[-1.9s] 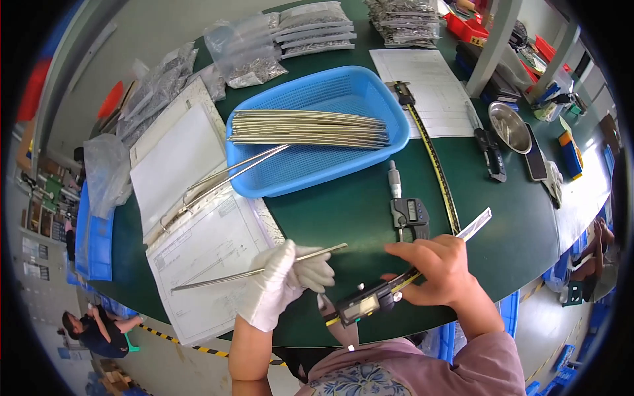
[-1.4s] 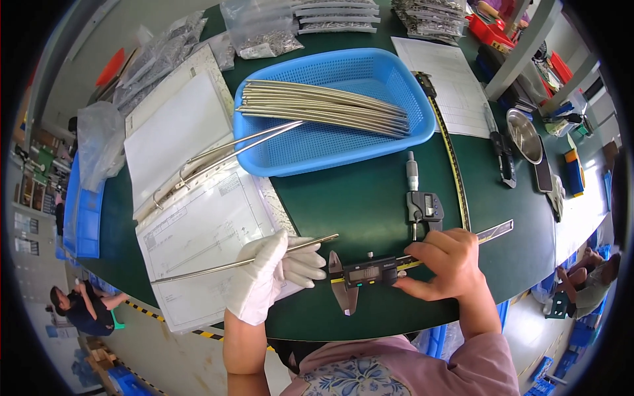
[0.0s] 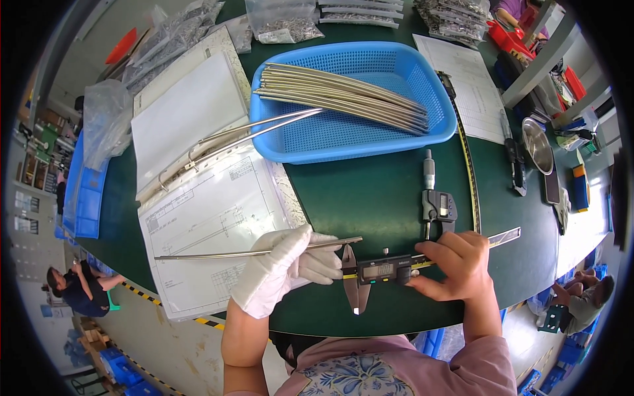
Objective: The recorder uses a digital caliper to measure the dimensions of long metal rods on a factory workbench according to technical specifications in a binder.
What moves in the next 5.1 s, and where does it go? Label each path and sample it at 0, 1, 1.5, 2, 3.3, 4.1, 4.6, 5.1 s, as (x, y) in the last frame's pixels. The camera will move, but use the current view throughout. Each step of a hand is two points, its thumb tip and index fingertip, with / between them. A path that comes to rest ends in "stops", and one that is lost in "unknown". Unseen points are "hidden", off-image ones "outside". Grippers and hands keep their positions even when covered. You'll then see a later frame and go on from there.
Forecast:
digital caliper: (401, 266) (400, 266) (401, 268) (400, 267) (408, 282) (461, 244) (405, 275) (402, 277)
long metal rod: (256, 253) (257, 254) (259, 254) (261, 254) (269, 263) (368, 244) (420, 241) (414, 240)
left hand: (303, 227)/(330, 243) (304, 227)/(332, 245) (301, 228)/(330, 244) (302, 229)/(330, 243) (348, 231)/(367, 245) (252, 214)/(347, 235) (313, 209)/(388, 232) (310, 214)/(388, 234)
right hand: (408, 278)/(426, 248) (411, 276)/(425, 248) (409, 278)/(432, 255) (408, 277)/(432, 255) (410, 280)/(423, 255) (462, 227)/(473, 212) (409, 286)/(432, 260) (406, 287)/(429, 260)

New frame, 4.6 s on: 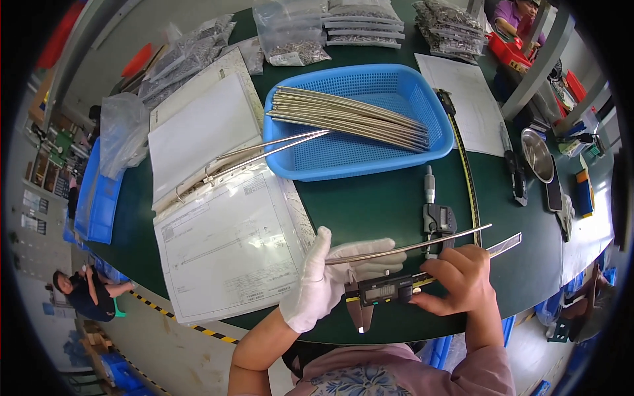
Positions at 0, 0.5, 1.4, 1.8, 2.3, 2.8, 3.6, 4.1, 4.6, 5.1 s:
digital caliper: (406, 284) (403, 285) (403, 285) (397, 284) (391, 288) (391, 290) (390, 289) (387, 292) (407, 275) (406, 275)
long metal rod: (414, 247) (414, 250) (414, 250) (409, 248) (264, 194) (266, 166) stops
long metal rod: hidden hidden hidden hidden hidden hidden (356, 120) (349, 96) (288, 242) (287, 250)
left hand: (320, 221)/(390, 243) (317, 225)/(390, 245) (320, 227)/(388, 245) (315, 223)/(383, 246) (169, 224)/(229, 207) (261, 200)/(286, 198) (303, 109)/(301, 106) (393, 109)/(398, 129) (310, 226)/(339, 226) (312, 239)/(340, 239)
right hand: (410, 294)/(432, 269) (407, 295)/(429, 269) (412, 293)/(425, 269) (406, 294)/(424, 269) (401, 295)/(426, 274) (400, 294)/(427, 277) (395, 298)/(419, 282) (392, 299)/(412, 281) (411, 286)/(433, 260) (409, 286)/(428, 257)

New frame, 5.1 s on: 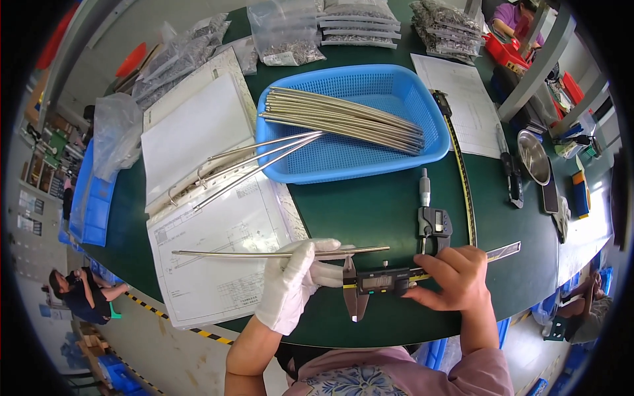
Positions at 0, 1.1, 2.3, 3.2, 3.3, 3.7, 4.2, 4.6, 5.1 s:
digital caliper: (401, 278) (400, 279) (410, 296) (383, 304) (383, 303) (379, 299) stops
long metal rod: (280, 254) (283, 256) (387, 264) (400, 272) (400, 272) (396, 252) (396, 258) stops
left hand: (305, 244)/(334, 243) (306, 246)/(334, 247) (288, 231)/(371, 248) (331, 261)/(374, 261) (331, 261)/(374, 260) (319, 258)/(366, 246) (327, 262)/(372, 249) unknown
right hand: (404, 289)/(424, 261) (409, 288)/(423, 265) (410, 302)/(426, 271) (391, 311)/(403, 287) (391, 310)/(402, 286) (382, 313)/(398, 283) (382, 313)/(398, 283) (383, 312)/(396, 285) (385, 309)/(400, 284)

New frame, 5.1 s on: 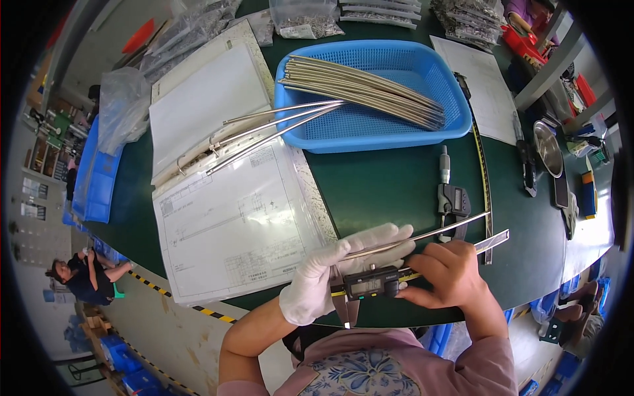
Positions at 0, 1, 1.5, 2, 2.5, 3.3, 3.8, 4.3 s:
digital caliper: (391, 278) (412, 310) (402, 316) (401, 315) (415, 288) (421, 265) (425, 271) (418, 278)
long metal rod: (417, 237) (319, 302) (300, 296) (306, 296) (228, 293) (249, 295) stops
left hand: (346, 235)/(393, 228) (228, 302)/(272, 295) (333, 287)/(370, 282) (352, 280)/(378, 289) (257, 276)/(281, 270) (262, 284)/(287, 284) (275, 286)/(298, 287) (276, 289)/(297, 289)
right hand: (400, 290)/(417, 264) (413, 277)/(417, 263) (402, 282)/(404, 275) (407, 275)/(411, 273) (414, 274)/(426, 250) (419, 281)/(431, 251) (424, 284)/(423, 244) (424, 286)/(413, 250)

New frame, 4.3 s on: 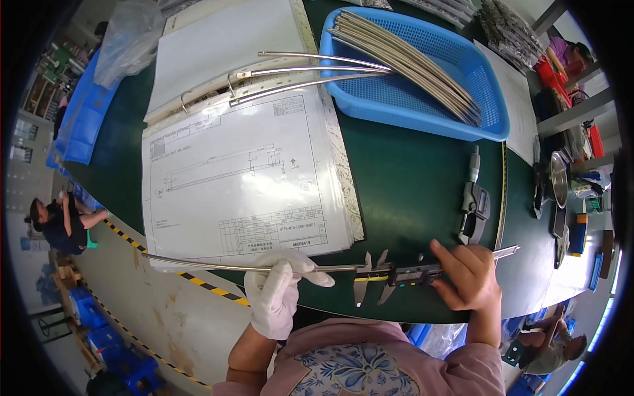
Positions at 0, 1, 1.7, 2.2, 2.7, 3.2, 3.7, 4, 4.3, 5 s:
digital caliper: (432, 272) (417, 280) (417, 274) (434, 269) (434, 274) (427, 274) (423, 277) (417, 279) stops
left hand: (280, 263)/(305, 266) (275, 265)/(302, 275) (268, 264)/(294, 272) (278, 260)/(304, 268) (275, 258)/(302, 267) (272, 262)/(299, 266) (275, 266)/(303, 271) (273, 264)/(299, 275) (273, 266)/(298, 277) (281, 272)/(303, 280)
right hand: (434, 282)/(435, 241) (422, 283)/(429, 254) (421, 281)/(438, 245) (436, 276)/(441, 243) (430, 281)/(443, 247) (426, 280)/(437, 246) (425, 281)/(433, 249) (422, 282)/(435, 254) stops

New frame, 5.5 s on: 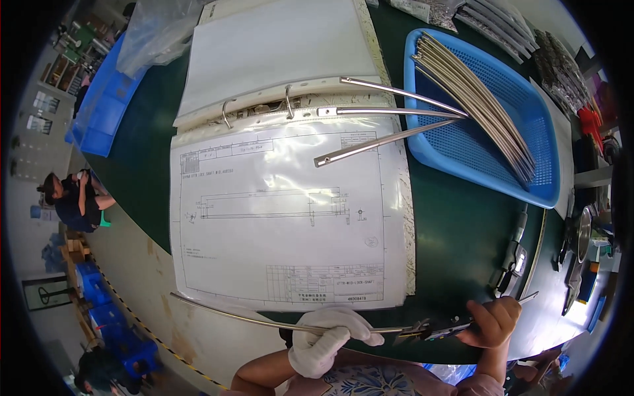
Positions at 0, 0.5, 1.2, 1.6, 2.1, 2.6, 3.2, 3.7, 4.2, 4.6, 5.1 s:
digital caliper: (454, 326) (454, 326) (447, 321) (440, 319) (450, 320) (447, 324) (443, 326) (442, 322) (483, 327) (438, 355) (448, 361)
long metal rod: (295, 328) (293, 328) (291, 318) (297, 319) (297, 317) (297, 320) (300, 323) (298, 319) (244, 301) (357, 360) (356, 351)
left hand: (339, 328)/(359, 332) (344, 330)/(362, 334) (319, 314)/(346, 323) (312, 312)/(337, 316) (311, 310)/(336, 313) (318, 314)/(344, 322) (321, 319)/(342, 326) (314, 315)/(338, 321) (256, 353)/(262, 367) (335, 371)/(315, 367) (281, 369)/(295, 360)
right hand: (452, 331)/(472, 306) (452, 335)/(474, 306) (448, 325)/(468, 299) (446, 325)/(465, 300) (458, 323)/(467, 299) (452, 326)/(466, 301) (448, 329)/(466, 308) (448, 327)/(465, 305) (478, 324)/(501, 300) (449, 324)/(456, 313) (445, 338)/(465, 327)

